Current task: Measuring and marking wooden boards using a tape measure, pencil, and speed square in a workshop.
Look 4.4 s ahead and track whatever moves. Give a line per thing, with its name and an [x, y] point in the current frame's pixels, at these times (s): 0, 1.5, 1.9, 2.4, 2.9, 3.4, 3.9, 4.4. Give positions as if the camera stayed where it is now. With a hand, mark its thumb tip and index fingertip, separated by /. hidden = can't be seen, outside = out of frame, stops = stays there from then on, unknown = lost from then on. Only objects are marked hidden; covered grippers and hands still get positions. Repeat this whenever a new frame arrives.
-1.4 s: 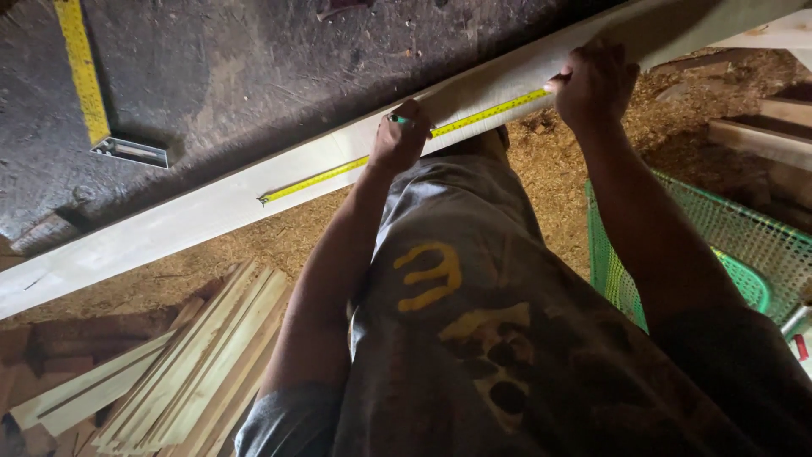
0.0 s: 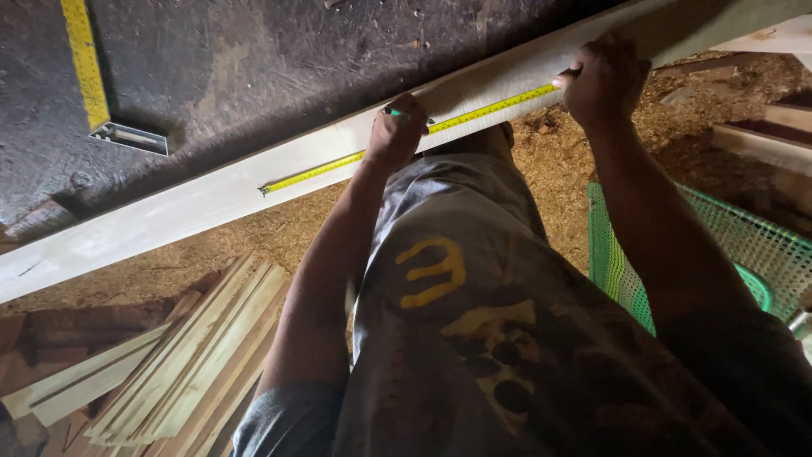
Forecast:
yellow and black tape measure: [566, 77] [566, 79] [567, 79] [569, 76] [605, 97] [803, 49] outside outside
green pencil: [397, 114] [415, 114] [417, 114] [435, 139] [219, 196] [402, 195] [441, 155] [444, 144]
left hand: [420, 107]/[426, 119] [439, 104]/[445, 110] [442, 102]/[443, 114] [434, 112]/[433, 108] [228, 187]/[219, 189] [426, 172]/[429, 169] [465, 128]/[454, 124] [461, 125]/[459, 123]
right hand: [574, 76]/[582, 70] [563, 78]/[578, 72] [569, 76]/[579, 72] [566, 76]/[581, 69] [598, 90]/[608, 96] [788, 50]/[799, 59] outside outside

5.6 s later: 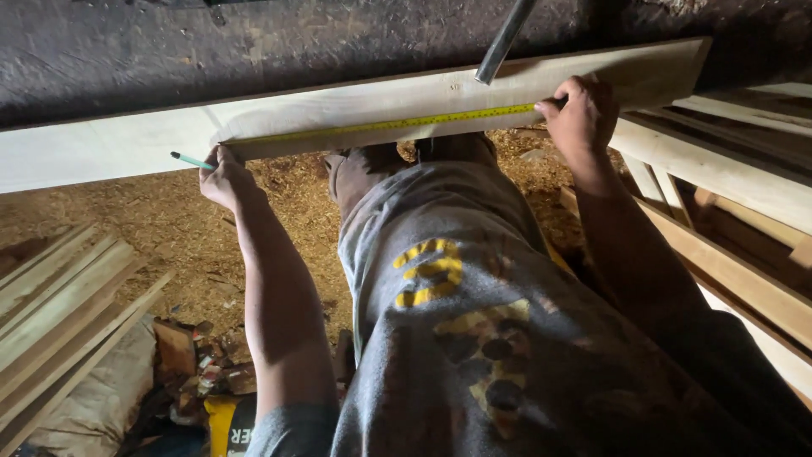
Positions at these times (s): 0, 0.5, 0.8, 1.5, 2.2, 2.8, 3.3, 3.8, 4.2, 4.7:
yellow and black tape measure: [554, 104] [550, 102] [547, 102] [542, 102] [543, 99] [421, 151] [379, 109] [293, 22] [303, 62] [303, 62]
green pencil: [194, 161] [187, 149] [244, 135] [408, 96] [396, 123] outside outside outside [50, 214] [4, 213]
try square with yellow blade: outside outside outside outside outside outside outside [4, 107] [41, 145] outside
left hand: [223, 150]/[220, 145] [206, 134]/[211, 136] [313, 78]/[348, 75] [431, 92]/[436, 110] [410, 89]/[408, 88] outside outside outside [63, 205]/[71, 205] [14, 208]/[25, 206]
right hand: [538, 103]/[559, 102] [536, 102]/[556, 98] [544, 97]/[559, 94] [538, 102]/[552, 100] [535, 103]/[549, 100] [549, 152]/[543, 140] [358, 194]/[332, 177] [244, 37]/[251, 30] [66, 159]/[37, 118] [20, 231]/outside

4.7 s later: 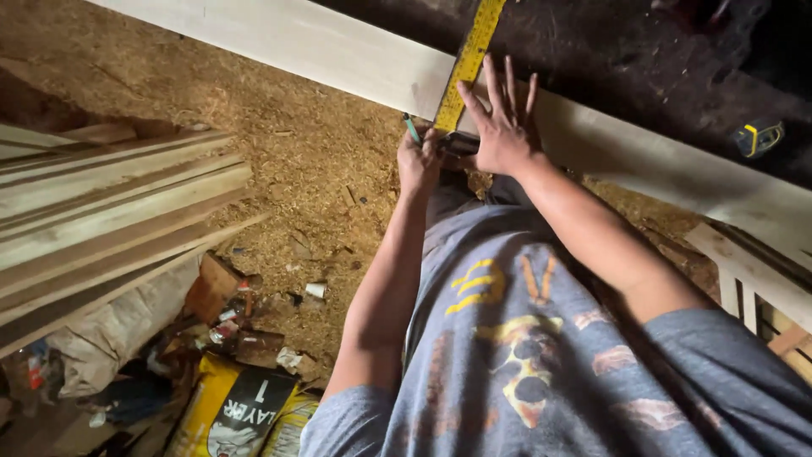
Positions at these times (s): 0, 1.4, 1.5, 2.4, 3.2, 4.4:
green pencil: [412, 129] [398, 100] [424, 76] hidden [182, 181] outside
try square with yellow blade: [463, 79] [463, 66] [468, 57] [467, 53] outside outside
left hand: [433, 131]/[438, 133] [421, 73]/[425, 74] [445, 53]/[447, 41] [421, 128]/[421, 114] [184, 168]/[195, 164] outside
right hand: [451, 160]/[458, 77] [453, 158]/[454, 77] [453, 158]/[451, 71] [460, 159]/[449, 80] [231, 93]/outside [220, 85]/outside

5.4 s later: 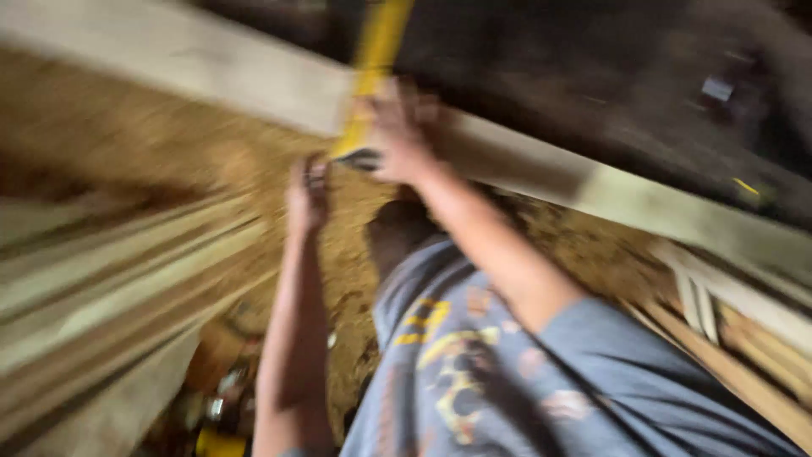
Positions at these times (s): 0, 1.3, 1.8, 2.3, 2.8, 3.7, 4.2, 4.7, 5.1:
green pencil: hidden [670, 251] [674, 251] [676, 249] [674, 250] [707, 235] hidden hidden hidden
try square with yellow blade: [370, 79] [717, 210] [712, 213] [713, 211] [716, 210] [742, 212] [743, 216] [742, 224] [708, 197]
left hand: [322, 168]/[321, 162] [685, 251]/[675, 249] [690, 249]/[686, 243] [690, 248]/[689, 245] [688, 248]/[685, 248] [727, 223]/[724, 212] [718, 278]/[681, 273] [686, 271]/[684, 244] [664, 245]/[660, 245]
right hand: [361, 168]/[357, 113] [690, 268]/[730, 221] [687, 264]/[715, 223] [689, 269]/[702, 218] [697, 273]/[703, 219] [711, 272]/[730, 234] [701, 264]/[730, 226] [726, 242]/[717, 239] [690, 251]/[707, 227]

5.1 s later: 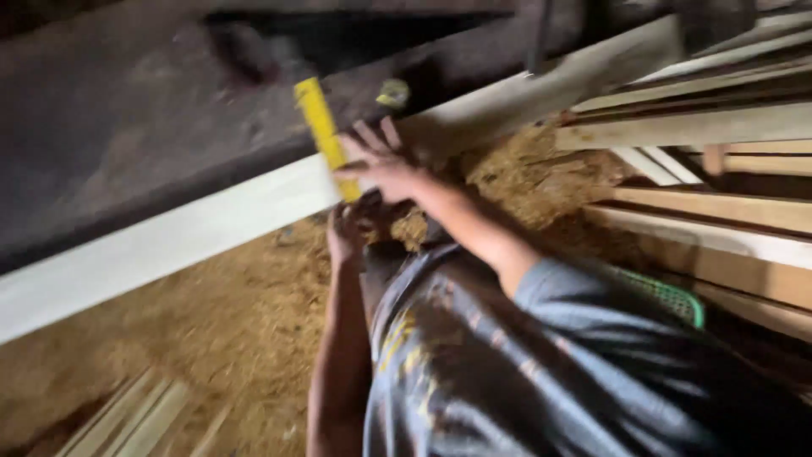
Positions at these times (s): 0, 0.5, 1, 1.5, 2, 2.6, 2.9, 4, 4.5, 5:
try square with yellow blade: [330, 143] [362, 184] [508, 92] [508, 80] [510, 80] [514, 75] [526, 67] hidden hidden [560, 82]
left hand: [350, 208]/[355, 207] [405, 227]/[407, 230] [526, 149]/[522, 152] [519, 136]/[517, 138] [523, 135]/[525, 138] [511, 139]/[510, 138] [505, 114]/[490, 102] [502, 124]/[491, 101] [516, 89]/[492, 75] [479, 226]/[477, 233]
right hand: [386, 192]/[334, 175] [529, 80]/[512, 48] [562, 51]/[563, 12] [555, 113]/[515, 90] [558, 112]/[512, 101] [548, 139]/[514, 99] [552, 129]/[527, 93] unknown

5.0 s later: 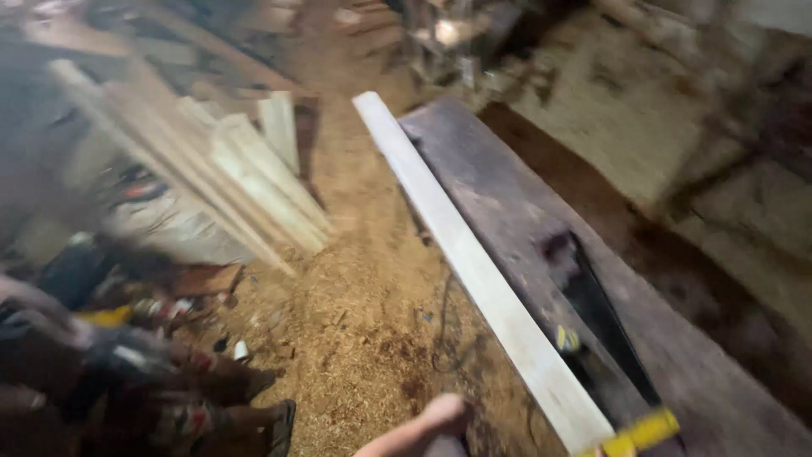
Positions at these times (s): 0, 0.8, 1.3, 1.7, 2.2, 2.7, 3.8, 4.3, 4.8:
green pencil: hidden [388, 357] [451, 358] [510, 360] [597, 362] [665, 393] [672, 400] stops
try square with yellow blade: [638, 435] [610, 365] [665, 391] outside outside outside outside stops
left hand: [466, 415]/[460, 418] [413, 368]/[414, 364] [395, 384]/[402, 379] [440, 318]/[445, 319] [592, 373]/[598, 372] [663, 408]/[661, 400] [669, 413]/[669, 411] stops
right hand: outside/[605, 427] [597, 422]/[594, 374] [655, 433]/[650, 431] outside outside outside outside outside outside

